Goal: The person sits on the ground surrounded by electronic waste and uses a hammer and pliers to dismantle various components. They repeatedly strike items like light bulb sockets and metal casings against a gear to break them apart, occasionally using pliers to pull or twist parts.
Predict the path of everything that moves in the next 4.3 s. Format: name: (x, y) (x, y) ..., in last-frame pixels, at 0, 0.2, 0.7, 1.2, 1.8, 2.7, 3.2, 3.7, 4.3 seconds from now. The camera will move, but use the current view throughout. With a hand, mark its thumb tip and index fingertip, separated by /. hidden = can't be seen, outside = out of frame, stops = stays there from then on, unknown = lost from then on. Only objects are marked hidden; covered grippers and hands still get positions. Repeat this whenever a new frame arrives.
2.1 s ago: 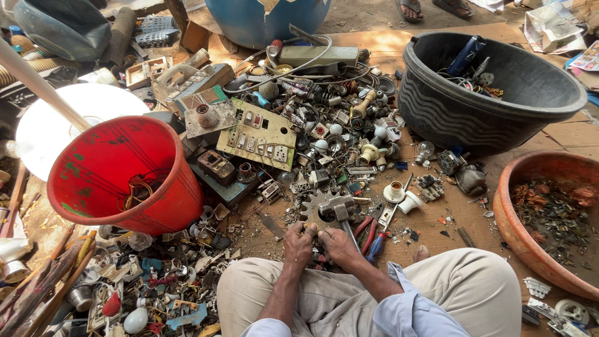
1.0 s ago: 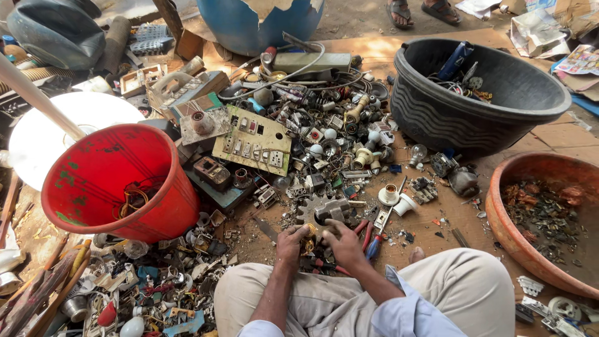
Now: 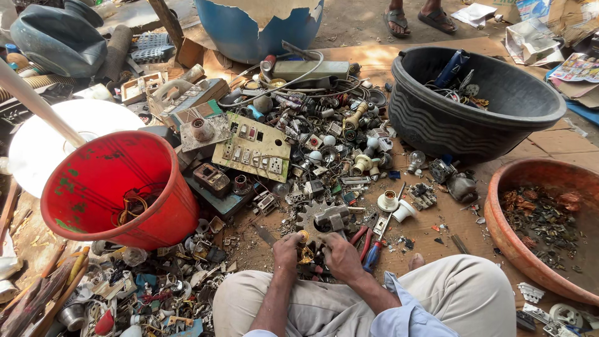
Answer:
small component with yellow wire: (307, 243) (314, 244) (302, 245) (299, 246) (317, 253) (325, 249) (323, 245) (323, 244) (322, 250)
small yellowish scrap piece: hidden hidden (357, 220) (428, 139) hidden hidden hidden hidden hidden
left hand: (299, 235)/(303, 237) (309, 242)/(312, 244) (303, 242)/(301, 231) (300, 241)/(298, 231) (315, 247)/(319, 241) (320, 247)/(322, 245) (318, 243)/(320, 243) (318, 246)/(320, 242) (318, 252)/(316, 245)
right hand: (325, 246)/(320, 236) (323, 241)/(319, 238) (363, 218)/(360, 219) (438, 150)/(431, 149) (322, 253)/(320, 250) (328, 247)/(324, 236) (327, 247)/(323, 242) (326, 247)/(322, 232) (325, 246)/(319, 235)

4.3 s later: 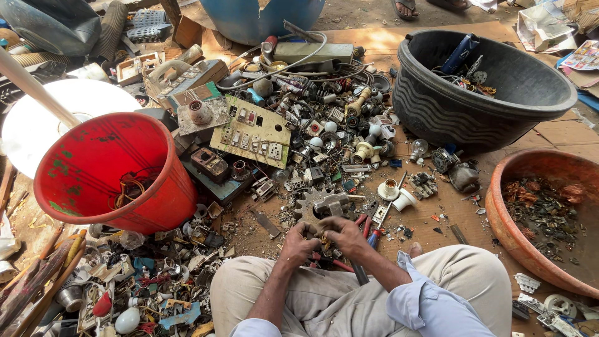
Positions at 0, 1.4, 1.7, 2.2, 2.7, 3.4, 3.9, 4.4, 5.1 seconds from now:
metal hammer: (335, 211) (335, 211) (335, 211) (335, 211) (335, 211) (335, 211) (343, 222) (337, 204) (319, 212)
small component with yellow wire: (323, 238) (320, 236) (319, 234) (309, 231) (311, 229) (306, 227) (307, 222) (305, 219) (300, 221)
left hand: (318, 240)/(316, 233) (317, 230)/(315, 231) (317, 230)/(315, 231) (310, 227)/(308, 230) (311, 226)/(310, 233) (307, 226)/(309, 228) (304, 218)/(304, 217) (301, 218)/(300, 218) (299, 219)/(299, 220)
right hand: (326, 234)/(320, 223) (323, 240)/(327, 235) (324, 238)/(326, 235) (426, 100)/(409, 104) outside (473, 2)/outside (334, 237)/(345, 224) (340, 224)/(346, 208) (327, 230)/(327, 211)

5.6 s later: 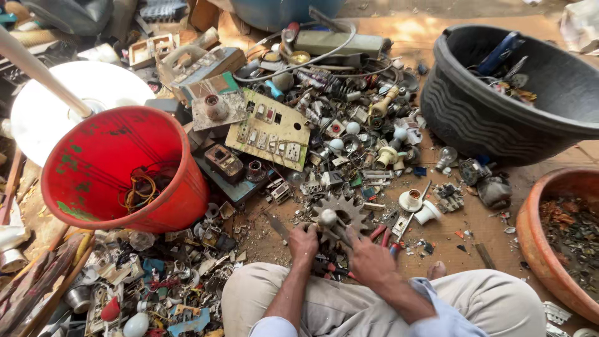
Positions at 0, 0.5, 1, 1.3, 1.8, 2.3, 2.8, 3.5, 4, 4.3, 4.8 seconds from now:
metal hammer: (340, 233) (339, 235) (340, 233) (364, 236) (378, 248) stops
red-handled pliers: (336, 270) (336, 270) (336, 270) (336, 270) (336, 270) (336, 270) (330, 265) (351, 258) (346, 245) (334, 255) (331, 253)
small component with yellow wire: (314, 227) (313, 227) (312, 227) (313, 222) (337, 235) (339, 239) (295, 219) (293, 220) (301, 222) (304, 221) (306, 224)
left hand: (312, 228)/(311, 228) (312, 225)/(311, 227) (313, 222)/(311, 222) (311, 218)/(310, 218) (333, 238)/(339, 239) (333, 239)/(337, 235) (294, 221)/(294, 217) (291, 220)/(293, 220) (299, 219)/(302, 221) (302, 218)/(305, 221) (306, 220)/(307, 223)
right hand: (353, 247)/(350, 224) (345, 249)/(346, 227) (345, 246)/(349, 234) (355, 239)/(356, 236) (344, 236)/(341, 240) (345, 236)/(342, 247) (343, 276)/(346, 265) (354, 271)/(350, 265) (341, 259)/(336, 250) (332, 271)/(330, 257) (326, 264)/(332, 263)

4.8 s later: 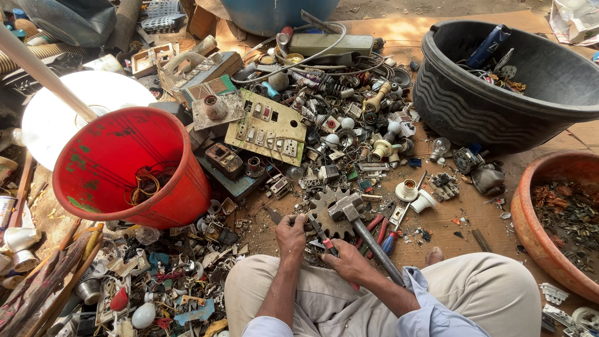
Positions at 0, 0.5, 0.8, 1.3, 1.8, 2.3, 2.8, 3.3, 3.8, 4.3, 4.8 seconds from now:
metal hammer: (359, 227) (359, 227) (359, 227) (359, 227) (359, 227) (359, 227) (359, 227) (359, 227) (359, 227) (349, 215) (332, 216)
red-handled pliers: (328, 245) (330, 247) (327, 245) (334, 250) (334, 245) (335, 250) (329, 250) (330, 256) stops
small component with yellow wire: (302, 218) (303, 217) (305, 217) (304, 216) (306, 219) (296, 219) (300, 229) (305, 216) (330, 229) (317, 224) (313, 224)
left hand: (302, 214)/(303, 217) (299, 212)/(306, 214) (300, 214)/(304, 221) (301, 211)/(308, 219) (300, 214)/(299, 224) (287, 215)/(293, 211) (299, 215)/(304, 211) (305, 223)/(302, 214) (326, 232)/(324, 223) (308, 224)/(310, 221) (303, 223)/(308, 218)
right hand: (323, 256)/(330, 255) (319, 254)/(325, 263) (318, 253)/(325, 254) (324, 252)/(328, 261) (329, 249)/(322, 252) (329, 260)/(333, 261) (326, 259)/(322, 259) (332, 273)/(344, 273) (336, 227)/(332, 227) (353, 226)/(363, 215) (339, 240)/(346, 234)

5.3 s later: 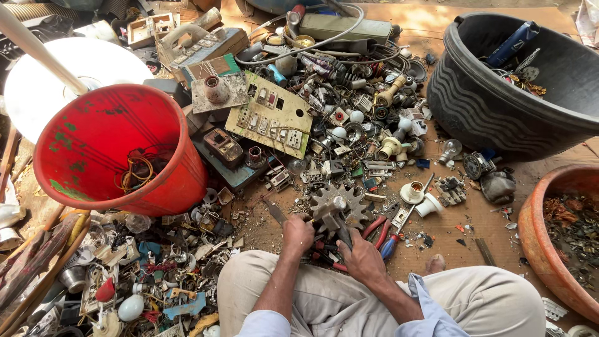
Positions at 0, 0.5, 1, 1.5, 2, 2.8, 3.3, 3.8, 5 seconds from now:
metal hammer: (341, 225) (348, 218) (353, 211) (347, 213) (347, 216) (360, 231) (363, 235) stops
small component with yellow wire: (314, 222) (318, 220) (318, 217) (317, 217) (317, 218) (318, 224) (336, 240) (340, 250) (334, 244)
left hand: (308, 224)/(307, 221) (308, 222)/(309, 217) (308, 221)/(304, 221) (307, 222)/(307, 218) (306, 223)/(306, 216) (317, 223)/(319, 224) (333, 240)/(332, 238) (340, 257)/(335, 258) (335, 246)/(334, 245)
right hand: (339, 241)/(348, 235) (347, 236)/(352, 220) (354, 231)/(358, 214) (348, 233)/(348, 221) (347, 234)/(351, 220) (351, 230)/(357, 219) (342, 238)/(342, 238) (342, 252)/(350, 255) (340, 244)/(339, 247)

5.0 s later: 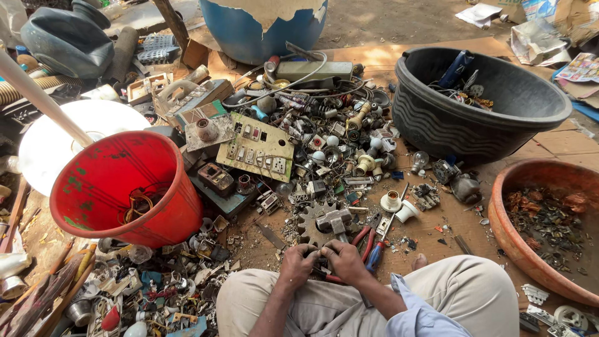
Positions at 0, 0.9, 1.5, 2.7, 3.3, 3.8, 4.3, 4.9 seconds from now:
red-handled pliers: (328, 276) (328, 276) (328, 276) (328, 276) (305, 256) (301, 258) (311, 249) (305, 254)
small component with yellow wire: (318, 250) (301, 241) (304, 241) (322, 259) (271, 233) (266, 234) (260, 234) (258, 234)
left hand: (319, 251)/(319, 251) (295, 235)/(300, 235) (303, 237)/(308, 238) (320, 263)/(324, 264) (272, 235)/(267, 230) (269, 230)/(270, 233) (255, 226)/(250, 227) (254, 228)/(260, 233)
right hand: (324, 249)/(324, 253) (341, 236)/(338, 235) (375, 190)/(368, 196) (335, 252)/(330, 252) (321, 272)/(319, 270) (318, 270)/(321, 273) (317, 268)/(323, 267) (314, 279)/(304, 263)

